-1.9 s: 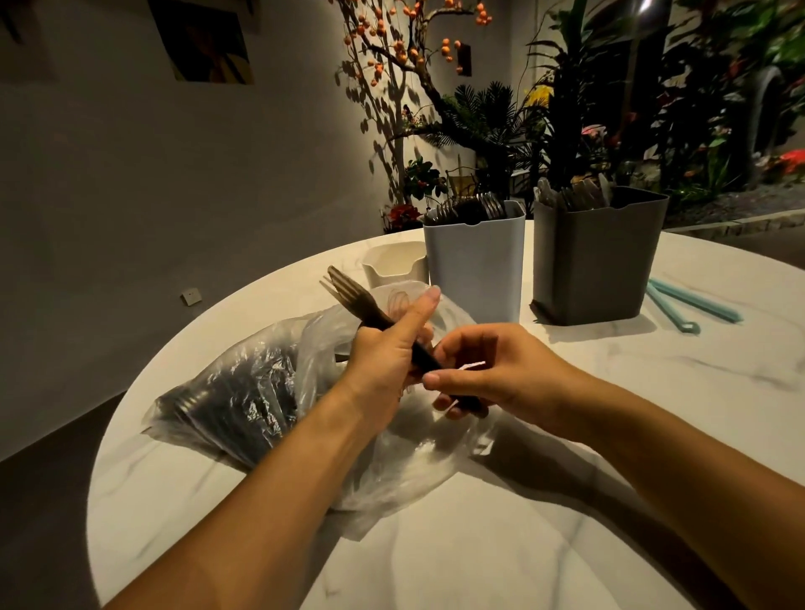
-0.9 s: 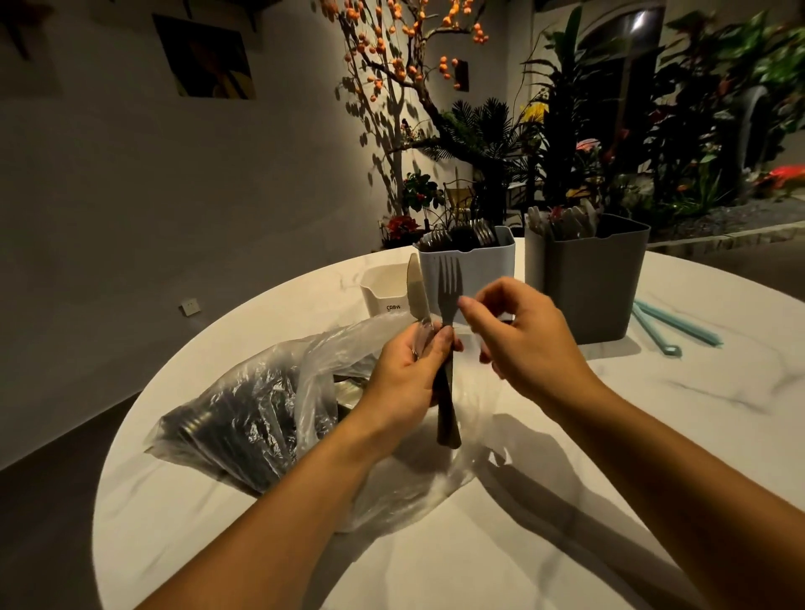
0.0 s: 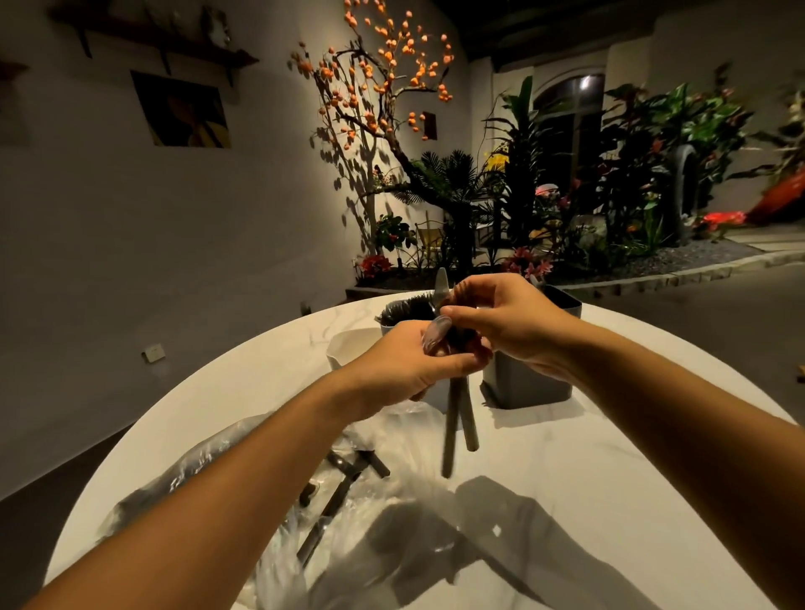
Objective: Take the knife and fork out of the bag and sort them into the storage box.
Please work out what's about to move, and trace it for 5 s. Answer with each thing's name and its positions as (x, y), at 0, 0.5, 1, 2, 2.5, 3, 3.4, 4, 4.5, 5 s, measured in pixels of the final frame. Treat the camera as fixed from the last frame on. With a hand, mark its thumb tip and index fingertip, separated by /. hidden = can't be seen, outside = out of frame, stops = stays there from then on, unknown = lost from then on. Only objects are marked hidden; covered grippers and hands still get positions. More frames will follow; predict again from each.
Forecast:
smoky plastic knife: (455, 358) (506, 338) (560, 239) hidden hidden hidden hidden hidden hidden hidden
smoky plastic fork: (453, 384) (491, 334) (498, 305) (466, 266) (435, 257) hidden hidden hidden hidden hidden
small clear plastic spoon: (435, 336) (485, 305) (481, 261) (421, 239) (393, 260) (365, 280) (338, 288) (342, 334) (342, 343) hidden
left hand: (480, 358)/(472, 359) (519, 306)/(525, 336) (501, 251)/(497, 291) (444, 218)/(451, 253) (386, 229)/(410, 268) (350, 232)/(396, 278) (326, 242)/(350, 301) (302, 286)/(337, 323) (299, 300)/(327, 329) (296, 300)/(321, 326)
right hand: (444, 308)/(438, 306) (486, 263)/(487, 274) (578, 184)/(573, 187) (492, 218)/(490, 198) (444, 226)/(440, 210) (425, 292)/(413, 286) (346, 286)/(334, 274) (343, 319)/(340, 317) (336, 327)/(332, 320) (341, 325)/(338, 321)

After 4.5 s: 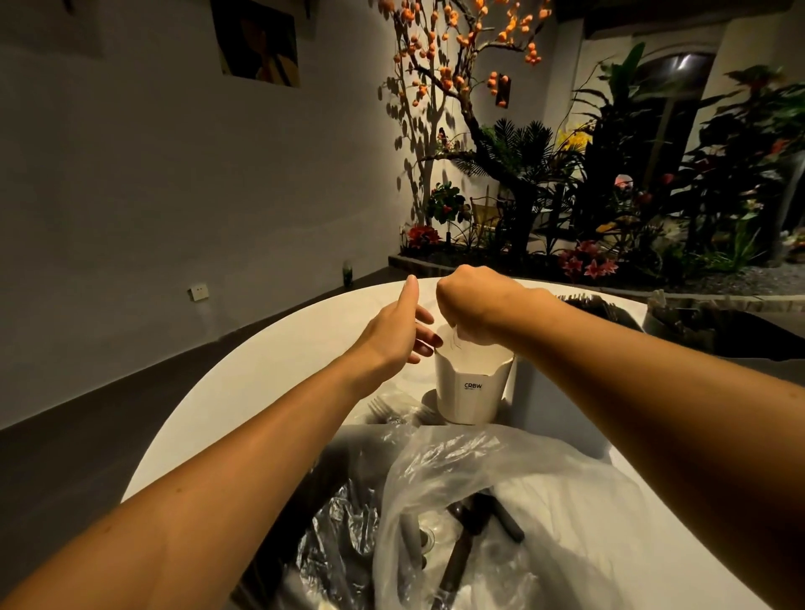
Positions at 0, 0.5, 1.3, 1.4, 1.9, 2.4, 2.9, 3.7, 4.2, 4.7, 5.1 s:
translucent plastic bag: (428, 522) (428, 522) (428, 522) (428, 522) (394, 474) (384, 514) (387, 518) (383, 533) (409, 559) (415, 559) outside
bunch of dark plastic knives: hidden hidden hidden hidden hidden hidden hidden (506, 528) (555, 546) (548, 533) (561, 522)
left hand: (413, 279)/(434, 319) (409, 278)/(428, 315) (480, 451)/(493, 497) (490, 516)/(500, 535) (380, 575)/(391, 541) outside/(399, 534) outside/(456, 475) (504, 571)/(486, 514) (561, 557)/(547, 496) (559, 566)/(545, 476) (579, 523)/(573, 468)
right hand: (452, 320)/(444, 309) (458, 319)/(451, 312) (529, 498)/(514, 506) (526, 537)/(503, 532) (437, 561)/(414, 540) outside/(374, 530) (429, 602)/(430, 516) (497, 543)/(484, 518) (553, 559)/(525, 523) (555, 531)/(523, 503) (645, 496)/(595, 523)

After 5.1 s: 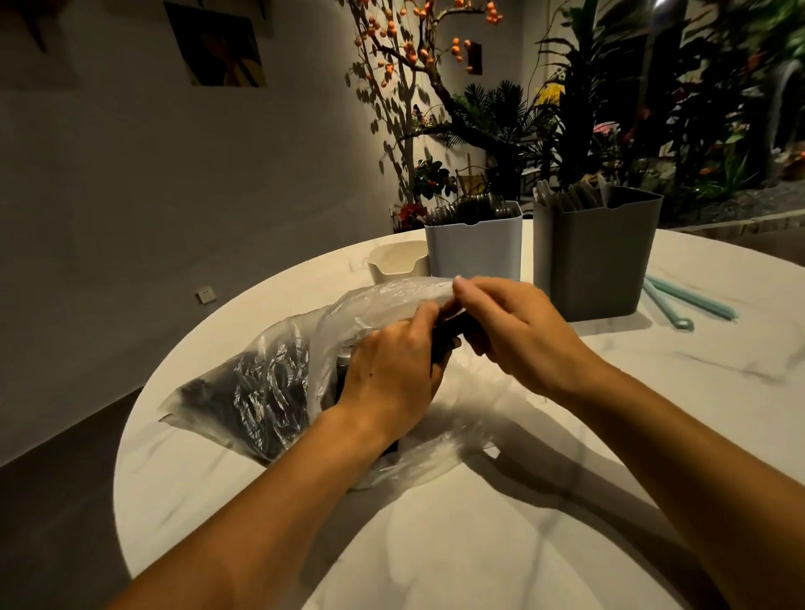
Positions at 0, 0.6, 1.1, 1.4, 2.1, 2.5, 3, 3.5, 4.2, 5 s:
translucent plastic bag: (330, 377) (354, 392) (334, 388) (334, 381) (312, 377) stops
bunch of dark plastic knives: (438, 340) (426, 223) (427, 300) (432, 321) (452, 336) (453, 354) (424, 369) (428, 311) (414, 315) (412, 323)
bunch of dark plastic forks: (438, 342) (424, 223) (421, 300) (432, 321) (452, 336) (451, 354) (421, 369) (421, 286) (414, 309) (422, 315)
left hand: (449, 337)/(444, 302) (466, 175)/(471, 224) (451, 232)/(462, 272) (456, 286)/(469, 320) (503, 335)/(495, 348) (492, 352)/(490, 373) (457, 365)/(445, 376) (420, 305)/(438, 326) (433, 297)/(473, 312) (423, 289)/(479, 297)
right hand: (457, 283)/(442, 319) (485, 301)/(454, 300) (472, 312)/(448, 318) (481, 293)/(451, 300) (485, 262)/(441, 266) (461, 268)/(437, 291) (459, 337)/(430, 255) (440, 316)/(443, 326) (415, 358)/(419, 329) (437, 326)/(422, 335)

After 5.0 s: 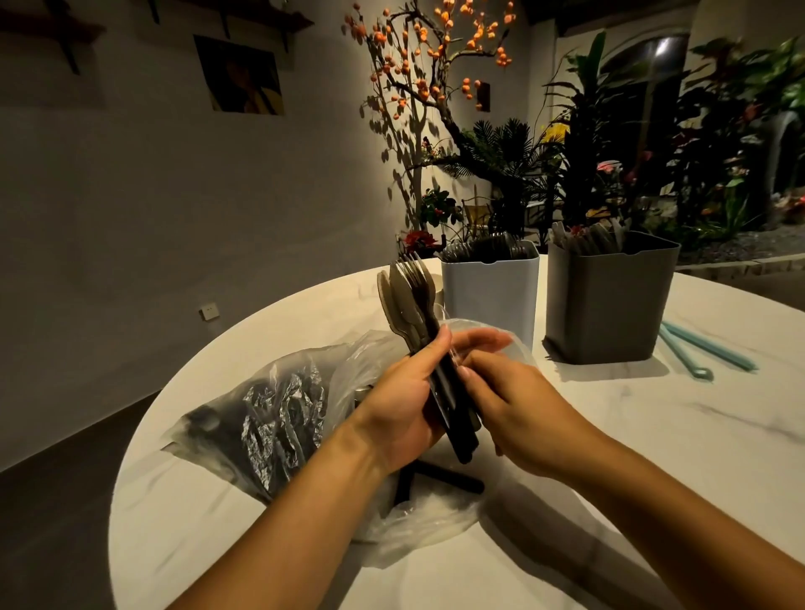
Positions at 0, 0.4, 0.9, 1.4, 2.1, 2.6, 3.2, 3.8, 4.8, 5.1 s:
bunch of dark plastic knives: (430, 362) (434, 361) (457, 377) (463, 384) (471, 384) (470, 388) (471, 394) (473, 387) (479, 390) (481, 363)
bunch of dark plastic forks: (440, 355) (444, 355) (468, 364) (469, 366) (461, 361) (458, 362) (465, 362) (453, 358) (458, 352) (454, 316)
left hand: (442, 328)/(499, 339) (455, 331)/(471, 369) (456, 321)/(485, 384) (456, 328)/(492, 385) (454, 333)/(487, 369) (441, 329)/(498, 382) (470, 343)/(492, 356) (470, 343)/(488, 356) (473, 347)/(486, 350) (465, 309)/(488, 309)
right hand: (456, 367)/(439, 375) (475, 335)/(474, 367) (485, 322)/(469, 335) (482, 332)/(473, 344) (493, 332)/(481, 332) (491, 340)/(485, 324) (494, 339)/(484, 331) (502, 332)/(488, 322) (497, 339)/(488, 323) (491, 304)/(482, 289)

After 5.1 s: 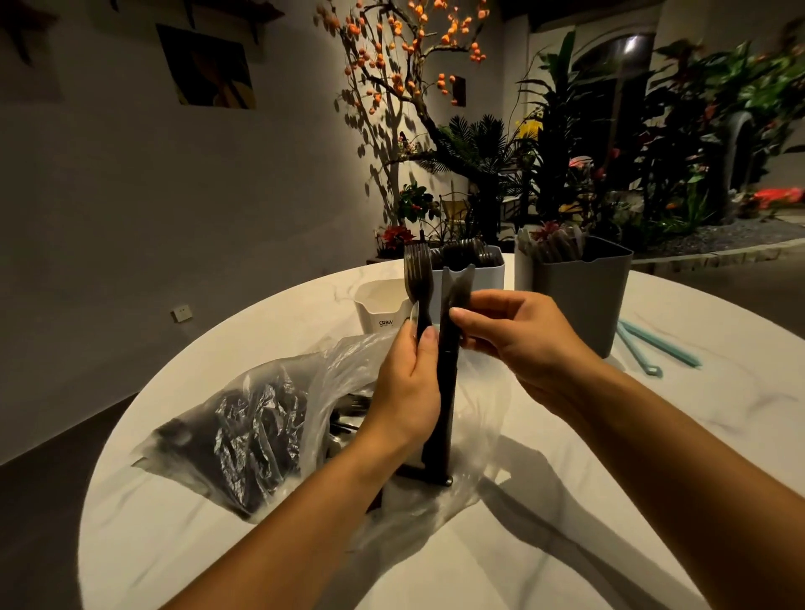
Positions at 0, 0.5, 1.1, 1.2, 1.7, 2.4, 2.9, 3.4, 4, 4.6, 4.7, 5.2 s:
bunch of dark plastic knives: (448, 371) (523, 272) (607, 161) (609, 160) (584, 221) hidden hidden hidden hidden hidden hidden hidden
bunch of dark plastic forks: (421, 327) (485, 242) (572, 146) (574, 145) (552, 188) (508, 219) (449, 240) (453, 238) (479, 164) (484, 175) (483, 177) (469, 250)
small clear plastic spoon: hidden hidden (568, 128) (571, 127) (548, 171) (510, 200) (475, 204) (441, 208) hidden hidden hidden (418, 206)
left hand: (432, 320)/(454, 320) (529, 243)/(529, 248) (610, 158)/(620, 148) (608, 155)/(622, 145) (574, 181)/(574, 200) (525, 198)/(525, 234) (460, 200)/(461, 240) (453, 214)/(468, 232) (428, 177)/(451, 184) (456, 203)/(471, 205) (455, 212)/(472, 207) (423, 205)/(440, 203)
right hand: (457, 314)/(449, 299) (524, 211)/(522, 200) (615, 136)/(606, 123) (617, 134)/(605, 122) (593, 212)/(593, 201) (513, 168)/(516, 177) (477, 164)/(466, 144) (486, 168)/(479, 164) (502, 96)/(501, 81) (494, 118)/(490, 108) (492, 118)/(488, 112) (486, 231)/(469, 211)

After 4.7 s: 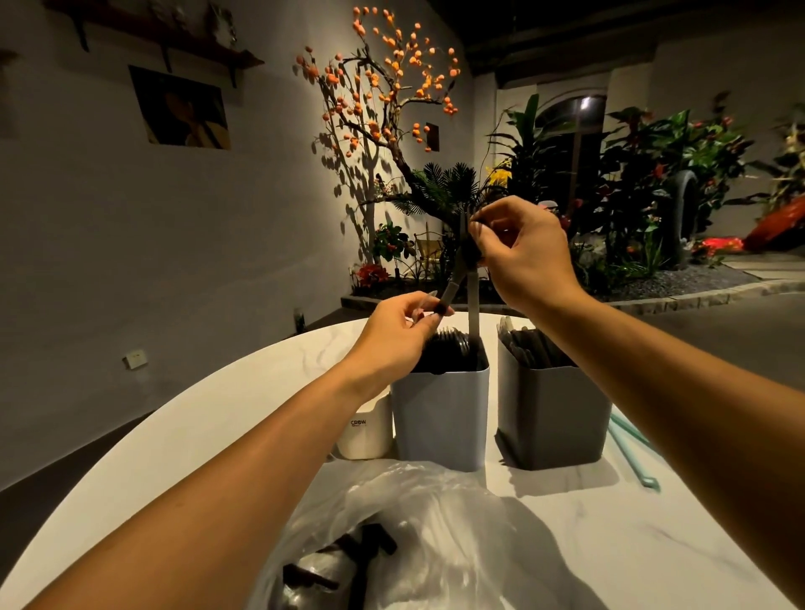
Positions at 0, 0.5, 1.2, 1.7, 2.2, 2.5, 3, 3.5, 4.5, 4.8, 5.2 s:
translucent plastic bag: (377, 543) (377, 543) (377, 543) (377, 543) (377, 543) (377, 543) (377, 543) (302, 506) (303, 498) (299, 497) (285, 507)
bunch of dark plastic forks: (465, 277) (450, 346) hidden hidden hidden hidden hidden hidden hidden hidden hidden
small clear plastic spoon: hidden (395, 300) (353, 331) (341, 374) hidden hidden hidden hidden hidden hidden hidden
handful of dark plastic cutlery: hidden hidden hidden hidden hidden hidden hidden (340, 566) (343, 538) (343, 531) (403, 571)
left hand: (436, 310)/(453, 306) (401, 300)/(419, 297) (332, 267)/(385, 311) (292, 319)/(330, 353) (285, 328)/(316, 359) (287, 316)/(321, 353) (356, 480)/(365, 508) (276, 565)/(332, 471) (296, 539)/(345, 467) (325, 573)/(351, 482) (356, 559)/(370, 516)
right hand: (475, 221)/(471, 215) (469, 328)/(449, 304) (363, 311)/(357, 304) (335, 350)/(334, 349) (344, 345)/(334, 342) (340, 337)/(327, 345) (395, 536)/(389, 534) outside/(349, 553) (334, 571)/(345, 539) (356, 561)/(357, 520) (366, 555)/(360, 568)

